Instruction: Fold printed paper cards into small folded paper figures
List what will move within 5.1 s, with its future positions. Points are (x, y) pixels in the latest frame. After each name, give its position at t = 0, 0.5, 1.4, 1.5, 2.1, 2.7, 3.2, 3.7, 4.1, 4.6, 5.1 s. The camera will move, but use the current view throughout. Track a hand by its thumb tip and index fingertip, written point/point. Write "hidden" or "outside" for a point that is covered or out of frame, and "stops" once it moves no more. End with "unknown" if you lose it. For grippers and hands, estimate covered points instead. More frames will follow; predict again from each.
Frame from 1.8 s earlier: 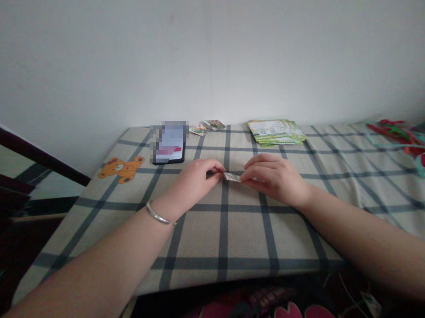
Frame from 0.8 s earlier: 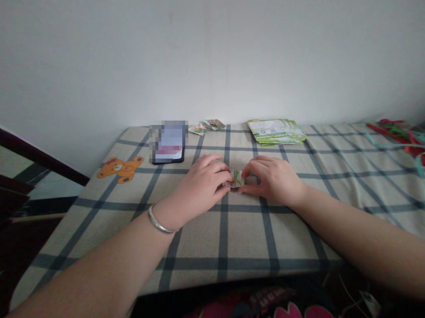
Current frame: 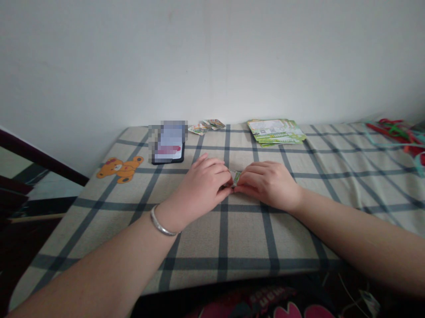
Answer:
left hand: (231, 189)/(229, 186) (229, 187)/(229, 188) (227, 188)/(227, 191) (228, 189)/(228, 191) (223, 184)/(222, 188) (226, 185)/(221, 189) (230, 179)/(220, 184) (229, 179)/(222, 183) (228, 178)/(228, 180) (225, 178)/(225, 180) (230, 182)/(228, 184)
right hand: (236, 190)/(242, 187) (237, 194)/(241, 190) (250, 188)/(249, 191) (250, 187)/(249, 189) (247, 187)/(244, 188) (243, 182)/(248, 186) (237, 178)/(252, 184) (236, 178)/(249, 183) (237, 177)/(249, 181) (235, 186)/(232, 181) (238, 182)/(234, 177)

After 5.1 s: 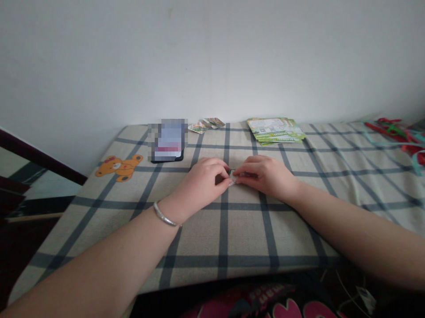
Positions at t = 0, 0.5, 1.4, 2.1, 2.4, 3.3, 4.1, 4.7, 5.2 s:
left hand: (230, 180)/(228, 182) (232, 182)/(230, 186) (231, 186)/(235, 187) (231, 190)/(234, 187) (231, 188)/(234, 189) (229, 189)/(231, 190) (229, 196)/(235, 191) (226, 190)/(238, 190) (222, 191)/(233, 195)
right hand: (238, 180)/(234, 176) (237, 184)/(237, 178) (237, 182)/(236, 178) (244, 182)/(238, 185) (244, 181)/(237, 183) (246, 184)/(241, 186) (245, 186)/(241, 187) (250, 184)/(247, 185) (258, 180)/(255, 184)

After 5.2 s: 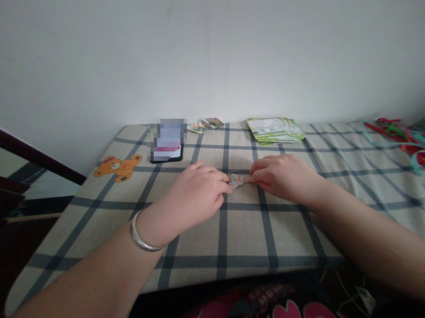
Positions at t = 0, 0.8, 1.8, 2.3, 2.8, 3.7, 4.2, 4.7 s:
left hand: (221, 192)/(232, 195) (224, 187)/(226, 193) (230, 184)/(235, 169) (231, 181)/(238, 165) (230, 181)/(242, 159) (231, 180)/(241, 163) (231, 180)/(245, 162) (227, 173)/(231, 155)
right hand: (257, 180)/(254, 184) (258, 175)/(257, 177) (236, 178)/(233, 175) (235, 178)/(229, 177) (238, 177)/(238, 172) (240, 175)/(241, 170) (241, 174)/(242, 169) (239, 173)/(237, 168)

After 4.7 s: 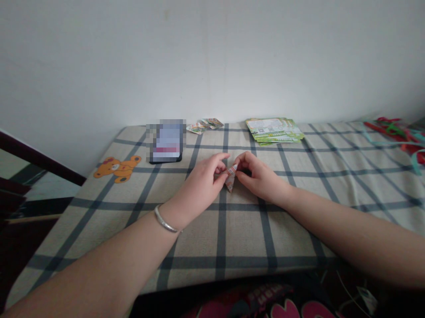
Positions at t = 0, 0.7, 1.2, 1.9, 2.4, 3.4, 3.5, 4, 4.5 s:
left hand: (226, 173)/(230, 155) (230, 176)/(231, 175) (226, 172)/(231, 168) (233, 175)/(235, 165) (231, 175)/(237, 168) (231, 173)/(236, 173) (231, 173)/(236, 173) (231, 176)/(236, 167) (231, 176)/(236, 168)
right hand: (237, 174)/(235, 168) (239, 178)/(234, 176) (238, 177)/(237, 179) (238, 175)/(238, 176) (237, 177)/(235, 176) (238, 177)/(232, 176) (238, 177)/(232, 175) (235, 178)/(233, 179) (237, 176)/(236, 176)

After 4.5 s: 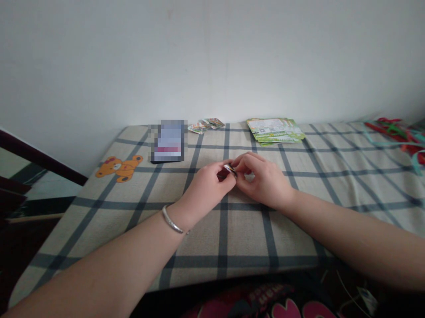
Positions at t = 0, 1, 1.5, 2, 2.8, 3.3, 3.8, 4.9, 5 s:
small folded printed paper: (230, 170) (233, 169) (232, 170) (233, 172) (231, 177) (231, 179) (231, 179) (233, 176) (234, 176)
left hand: (233, 176)/(238, 168) (231, 172)/(236, 165) (230, 172)/(231, 165) (229, 172)/(232, 165) (225, 175)/(231, 170) (224, 178)/(232, 177) (225, 179)/(231, 178) (227, 176)/(228, 173) (227, 175)/(227, 173)
right hand: (238, 176)/(238, 176) (240, 172)/(235, 166) (236, 176)/(232, 165) (236, 175)/(233, 167) (239, 173)/(231, 174) (238, 177)/(233, 176) (233, 180)/(236, 179) (231, 186)/(232, 182) (232, 182)/(237, 183)

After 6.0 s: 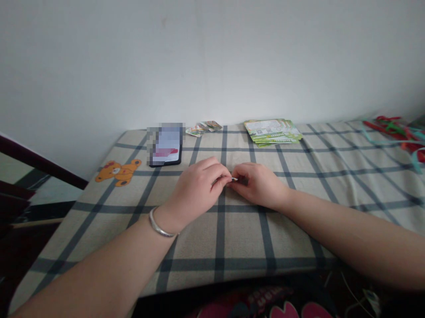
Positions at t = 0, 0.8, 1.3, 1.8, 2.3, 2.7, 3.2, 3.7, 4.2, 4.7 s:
left hand: (227, 176)/(227, 181) (228, 178)/(221, 187) (227, 175)/(225, 176) stops
right hand: (231, 183)/(237, 185) (234, 178)/(238, 181) (231, 176)/(237, 180) (233, 177)/(233, 177) (235, 177)/(232, 177) (235, 179)/(234, 179) (236, 178)/(233, 178) (235, 181)/(233, 182) (236, 180)/(234, 181) (234, 179)/(236, 181)

